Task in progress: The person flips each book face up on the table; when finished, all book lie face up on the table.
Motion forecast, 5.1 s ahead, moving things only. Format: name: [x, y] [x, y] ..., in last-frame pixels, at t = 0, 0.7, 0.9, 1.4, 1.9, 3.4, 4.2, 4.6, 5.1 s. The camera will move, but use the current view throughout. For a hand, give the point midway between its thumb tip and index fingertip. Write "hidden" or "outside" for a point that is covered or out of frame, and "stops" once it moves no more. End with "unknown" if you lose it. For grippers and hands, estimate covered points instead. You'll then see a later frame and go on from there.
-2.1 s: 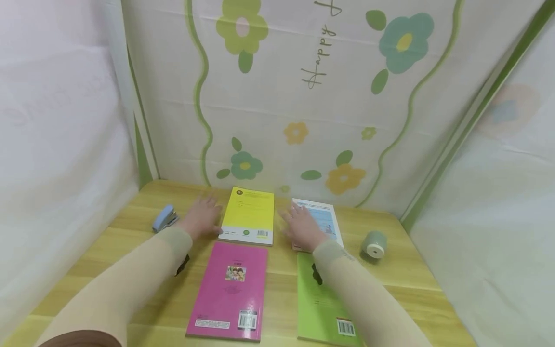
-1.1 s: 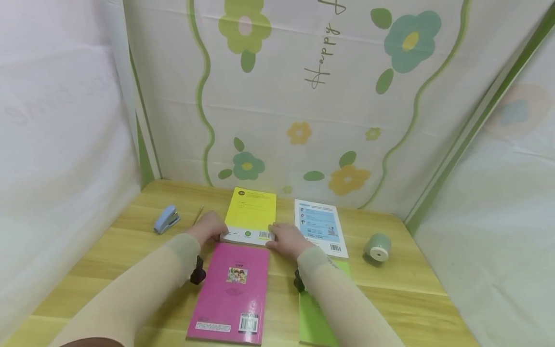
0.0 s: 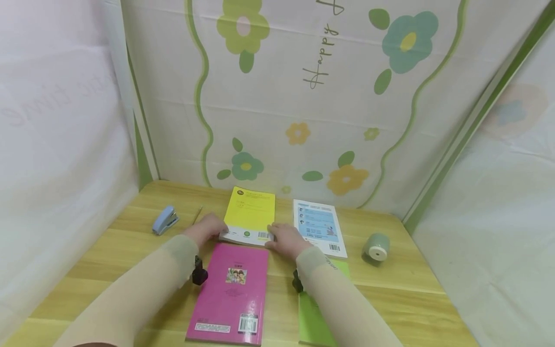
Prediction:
yellow book: [249, 215] [249, 212] [248, 210] [255, 206] [265, 210] [277, 200] [279, 191] [285, 187] [279, 189]
left hand: [222, 232] [225, 224] [224, 223] [228, 217] [236, 220] [245, 220] [264, 219] [260, 212] [256, 201]
right hand: [265, 236] [267, 228] [267, 225] [277, 216] [290, 209] [299, 192] [300, 188] [292, 184] [283, 182]

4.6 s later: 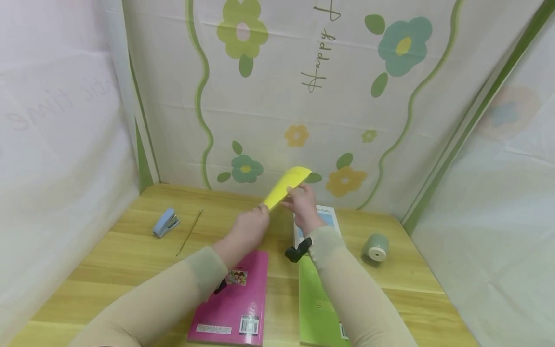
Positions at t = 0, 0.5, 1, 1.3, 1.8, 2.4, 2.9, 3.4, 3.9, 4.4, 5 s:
yellow book: [284, 188] [278, 191] [273, 185] [268, 190] [258, 194] [254, 205] [250, 215] stops
left hand: [260, 213] [256, 203] [249, 195] [242, 203] [234, 209] [231, 220] [225, 231] [222, 233] [219, 235] [240, 217] [292, 235]
right hand: [291, 186] [283, 183] [292, 200] [285, 209] [280, 212] [271, 224] [270, 231] [269, 234] [271, 236] [316, 219] [340, 237]

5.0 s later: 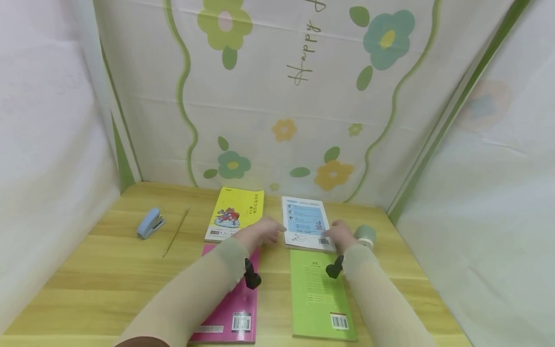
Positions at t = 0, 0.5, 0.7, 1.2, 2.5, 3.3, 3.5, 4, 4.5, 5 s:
white illustrated book: [307, 223] [306, 222] [306, 222] [307, 222] [309, 214] [316, 217] [315, 218] [316, 214] [318, 210] [323, 204]
left hand: [281, 231] [282, 231] [283, 233] [290, 238] [287, 230] [287, 228] [286, 228] [280, 227] [285, 228] [292, 223]
right hand: [329, 230] [327, 234] [326, 234] [327, 234] [329, 227] [339, 213] [339, 211] [342, 204] [343, 200] [345, 194]

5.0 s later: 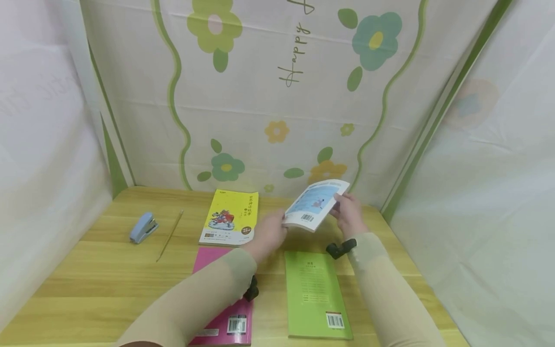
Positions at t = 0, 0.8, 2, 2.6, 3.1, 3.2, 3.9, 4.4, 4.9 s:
white illustrated book: [315, 203] [306, 194] [309, 194] [307, 196] [304, 195] [303, 195] [300, 208] [299, 216] [299, 216]
left hand: [286, 224] [300, 217] [289, 209] [286, 210] [282, 210] [282, 212] [282, 226] [282, 232] [282, 232]
right hand: [338, 194] [329, 190] [321, 200] [319, 207] [323, 204] [323, 204] [320, 215] [319, 225] [320, 226]

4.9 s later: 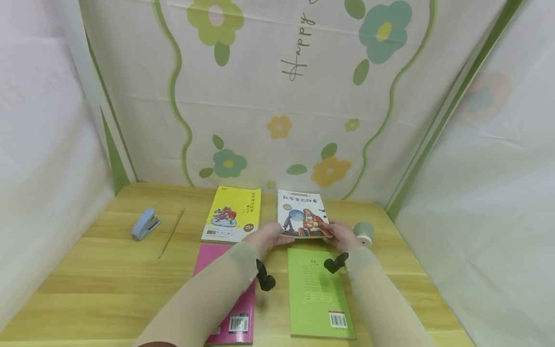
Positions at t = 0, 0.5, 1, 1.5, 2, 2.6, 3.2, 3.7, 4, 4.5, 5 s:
pink book: [236, 307] [236, 307] [236, 307] [236, 307] [236, 307] [236, 307] [236, 307] [211, 310] stops
left hand: [284, 230] [283, 232] [288, 229] [289, 222] [243, 221] [184, 263] [184, 277] [190, 279] [192, 283] [195, 310] [195, 312]
right hand: [323, 224] [326, 226] [324, 231] [322, 224] [262, 252] [240, 273] stops

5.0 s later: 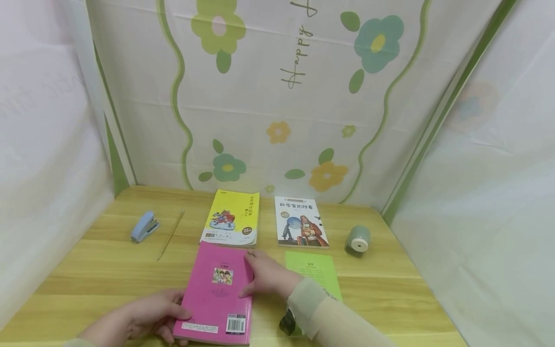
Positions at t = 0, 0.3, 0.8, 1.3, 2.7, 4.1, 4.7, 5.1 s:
pink book: [218, 290] [216, 291] [219, 279] [229, 267] [229, 273] [245, 278] [244, 286] [240, 289]
left hand: [194, 312] [193, 311] [196, 299] [205, 282] [209, 278] [220, 270] [228, 273] [222, 276]
right hand: [239, 275] [239, 272] [255, 247] [268, 233] [271, 227] [269, 217] [260, 225] [258, 229]

